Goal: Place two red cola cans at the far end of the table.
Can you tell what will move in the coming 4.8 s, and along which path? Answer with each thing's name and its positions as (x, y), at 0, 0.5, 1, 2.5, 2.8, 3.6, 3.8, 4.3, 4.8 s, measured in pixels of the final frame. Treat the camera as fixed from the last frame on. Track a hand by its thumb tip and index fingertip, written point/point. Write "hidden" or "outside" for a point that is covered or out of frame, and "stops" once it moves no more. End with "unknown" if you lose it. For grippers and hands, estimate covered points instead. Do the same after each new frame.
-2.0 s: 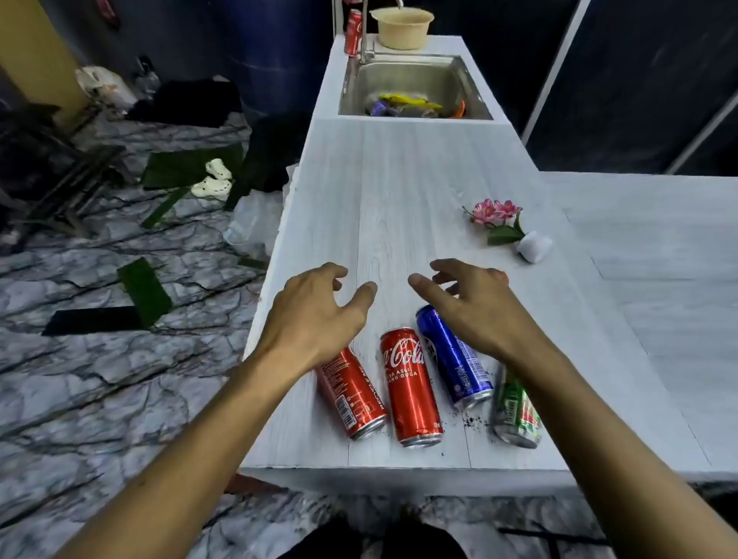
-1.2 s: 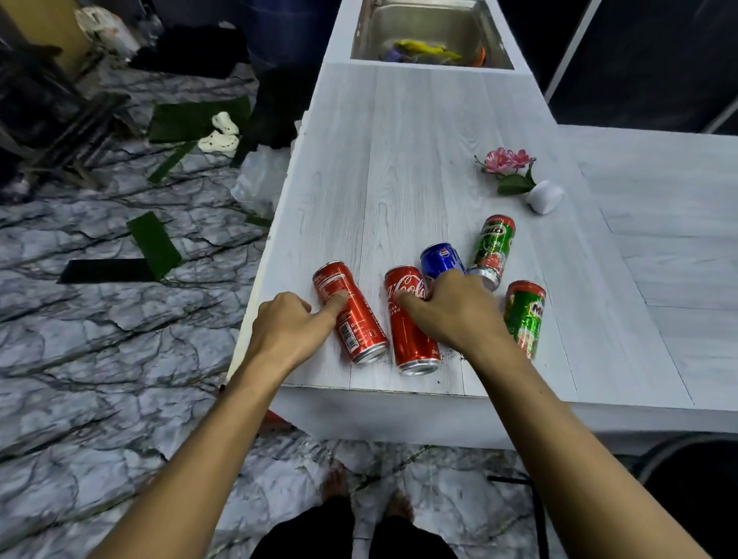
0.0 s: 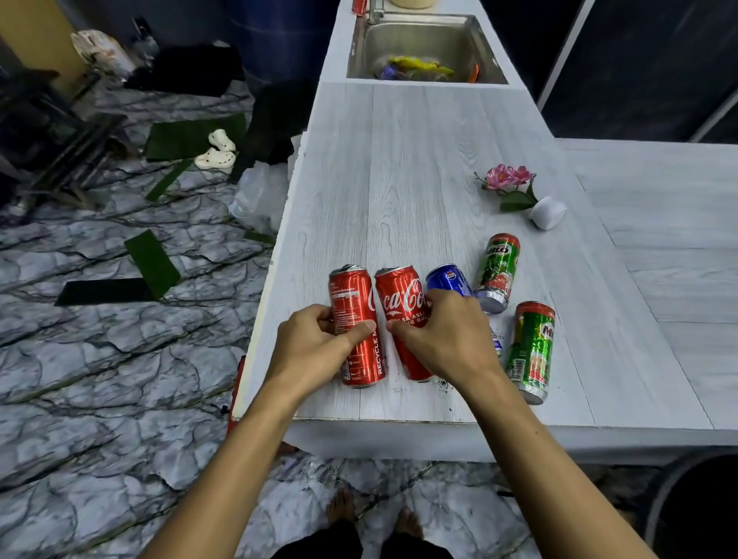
red Coca-Cola can: (357, 326) (353, 309) (362, 273) (631, 202) (650, 185) (649, 170) stops
red Coca-Cola can: (406, 322) (408, 302) (428, 271) (683, 212) (707, 195) (696, 176) (693, 177) stops
left hand: (372, 322)/(350, 317) (373, 331)/(340, 290) (383, 297)/(348, 256) (640, 230)/(614, 187) (663, 208)/(634, 175) (665, 184)/(637, 157) (666, 186)/(633, 159) (666, 194)/(621, 163) (659, 229)/(633, 206)
right hand: (389, 317)/(413, 314) (387, 316)/(425, 284) (406, 285)/(444, 248) (665, 220)/(701, 199) (692, 199)/(727, 180) (682, 176)/(712, 164) (678, 178)/(709, 165) (680, 186)/(717, 173) (693, 217)/(699, 217)

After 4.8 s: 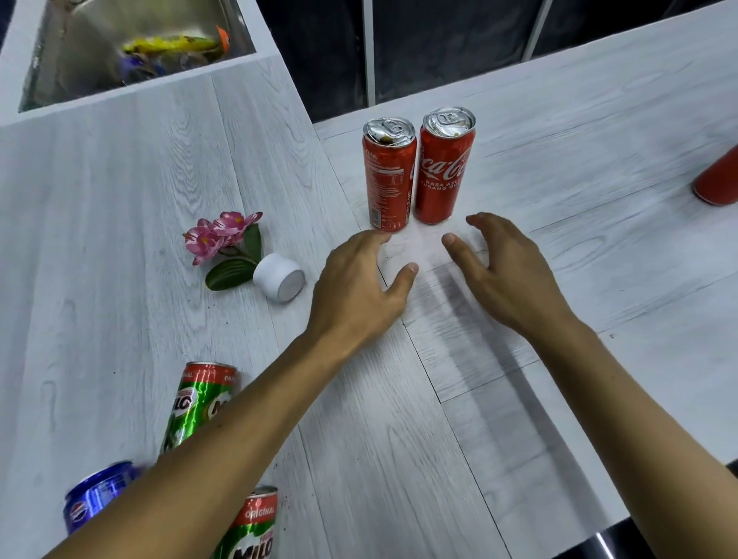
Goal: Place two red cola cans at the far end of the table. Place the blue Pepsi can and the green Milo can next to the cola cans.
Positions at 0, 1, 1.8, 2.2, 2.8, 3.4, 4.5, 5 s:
blue Pepsi can: (101, 498) (101, 498) (101, 498) (152, 531) (144, 538) outside (342, 400) (403, 250)
green Milo can: (251, 530) (251, 530) (251, 530) (262, 544) (261, 536) outside (437, 394) (476, 237)
left hand: (415, 262)/(386, 228) (297, 427)/(268, 346) outside/(16, 546) outside/(119, 556) outside/(121, 554) outside (372, 454)/(310, 377) (432, 285)/(379, 225)
right hand: (448, 235)/(471, 214) (324, 433)/(370, 352) outside outside outside outside (406, 438)/(454, 379) (452, 253)/(495, 213)

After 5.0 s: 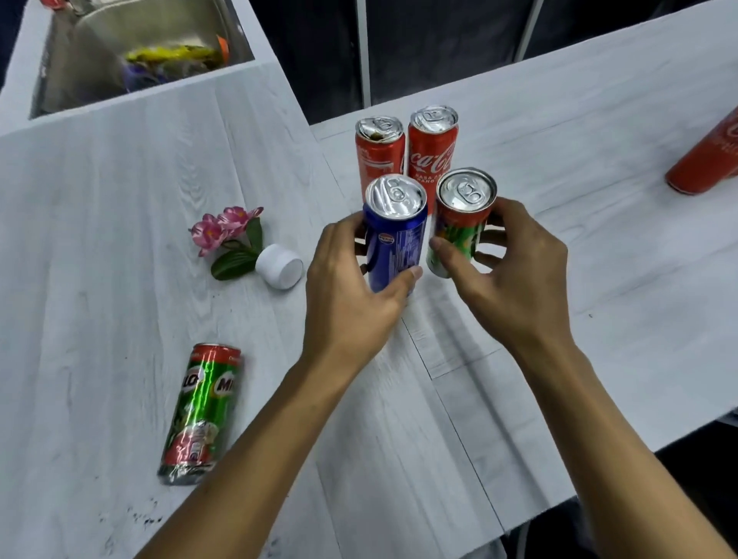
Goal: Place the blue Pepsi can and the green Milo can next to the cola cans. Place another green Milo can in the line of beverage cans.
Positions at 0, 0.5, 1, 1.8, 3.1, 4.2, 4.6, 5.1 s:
blue Pepsi can: (393, 235) (403, 210) stops
green Milo can: (460, 222) (461, 198) (456, 200) stops
green Milo can: (201, 414) (201, 414) (201, 414) (201, 414) (201, 414) (195, 411) (185, 415) (164, 436)
left hand: (420, 266)/(370, 212) (426, 236)/(378, 192) (425, 234)/(378, 192) (418, 297)/(385, 266) (92, 501)/(108, 416) (127, 473)/(136, 406) (144, 469)/(143, 415) (139, 463)/(140, 408)
right hand: (437, 236)/(476, 199) (441, 211)/(476, 178) (439, 212)/(469, 182) (457, 279)/(475, 260) (156, 478)/(204, 409) (168, 399)/(212, 410) (159, 405)/(200, 409) (126, 460)/(191, 396)

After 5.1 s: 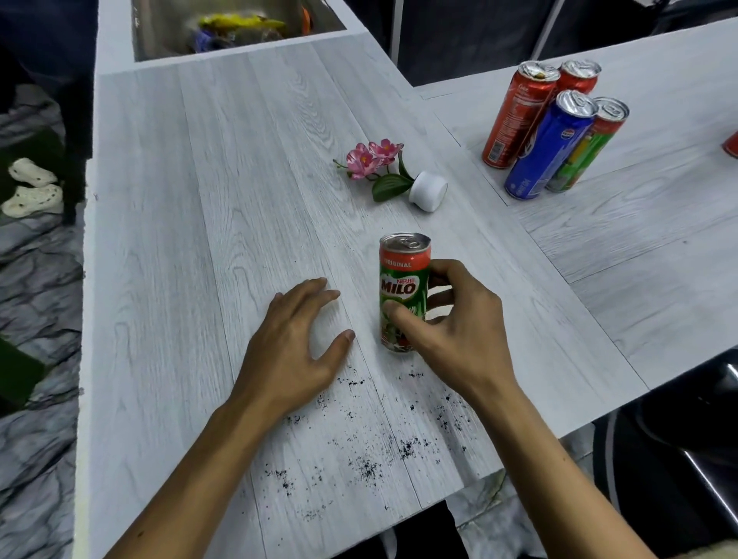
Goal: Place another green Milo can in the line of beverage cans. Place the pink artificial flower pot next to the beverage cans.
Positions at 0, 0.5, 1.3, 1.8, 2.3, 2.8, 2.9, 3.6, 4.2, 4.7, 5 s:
green Milo can: (404, 292) (490, 276) (622, 188) (623, 170) (618, 171) stops
left hand: (349, 332)/(337, 292) (408, 316)/(395, 273) (537, 254)/(521, 209) (559, 236)/(535, 195) (559, 236)/(535, 199) (560, 244)/(536, 207) (557, 245)/(535, 211) (465, 284)/(445, 241) (402, 254)/(382, 220) (403, 239)/(384, 208) (410, 253)/(388, 219)
right hand: (391, 300)/(417, 264) (479, 297)/(506, 252) (613, 202)/(644, 165) (618, 182)/(643, 152) (610, 182)/(637, 153) (613, 240)/(618, 229) (607, 250)/(611, 238) (485, 288)/(483, 250) (434, 228)/(437, 188) (416, 194)/(430, 154) (414, 192)/(434, 169)

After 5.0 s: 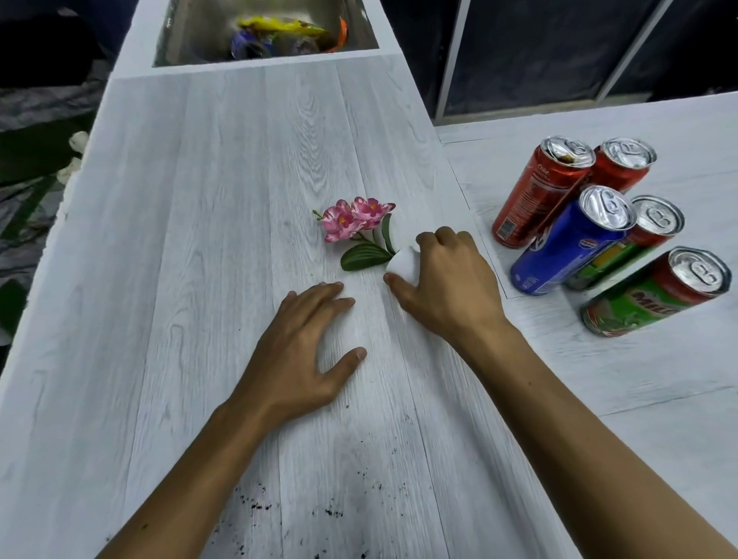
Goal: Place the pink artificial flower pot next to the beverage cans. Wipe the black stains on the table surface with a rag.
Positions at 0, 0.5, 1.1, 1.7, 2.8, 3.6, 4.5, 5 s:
pink artificial flower in white pot: (371, 242) (369, 248) (441, 233) (451, 217) (443, 218) stops
left hand: (364, 351)/(352, 298) (365, 352)/(353, 301) (383, 341)/(374, 288) (402, 338)/(391, 283) (444, 350)/(437, 293) (514, 440)/(511, 368) outside outside
right hand: (387, 272)/(421, 244) (386, 280)/(415, 265) (430, 272)/(452, 258) (435, 245)/(458, 233) (465, 336)/(468, 292) (537, 443)/(547, 380) outside outside

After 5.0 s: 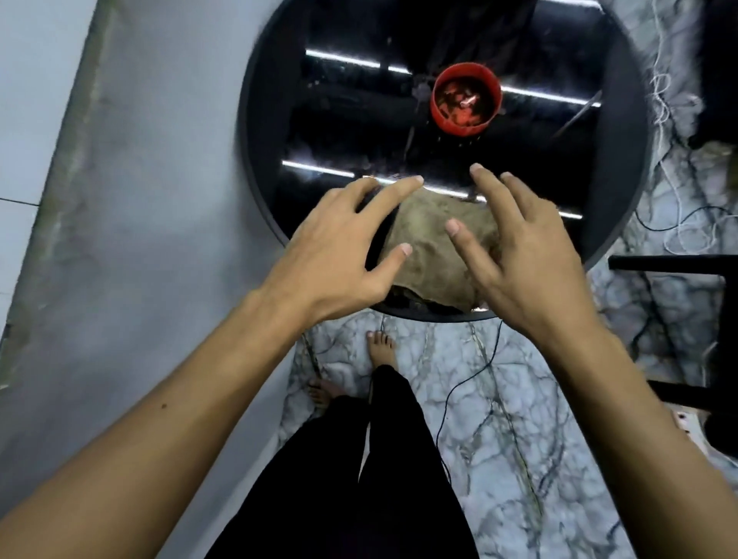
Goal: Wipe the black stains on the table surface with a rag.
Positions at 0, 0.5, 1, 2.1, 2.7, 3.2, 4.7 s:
olive-brown rag: (438, 250) (443, 250) (436, 258) (428, 236) (273, 230) (31, 262) outside
left hand: (406, 247)/(413, 174) (424, 245)/(434, 207) (417, 250)/(428, 222) (389, 228)/(383, 206) (153, 273)/(114, 236) outside outside
right hand: (454, 222)/(481, 167) (466, 248)/(487, 216) (460, 262)/(462, 237) (466, 237)/(458, 204) (282, 218)/(216, 178) outside outside

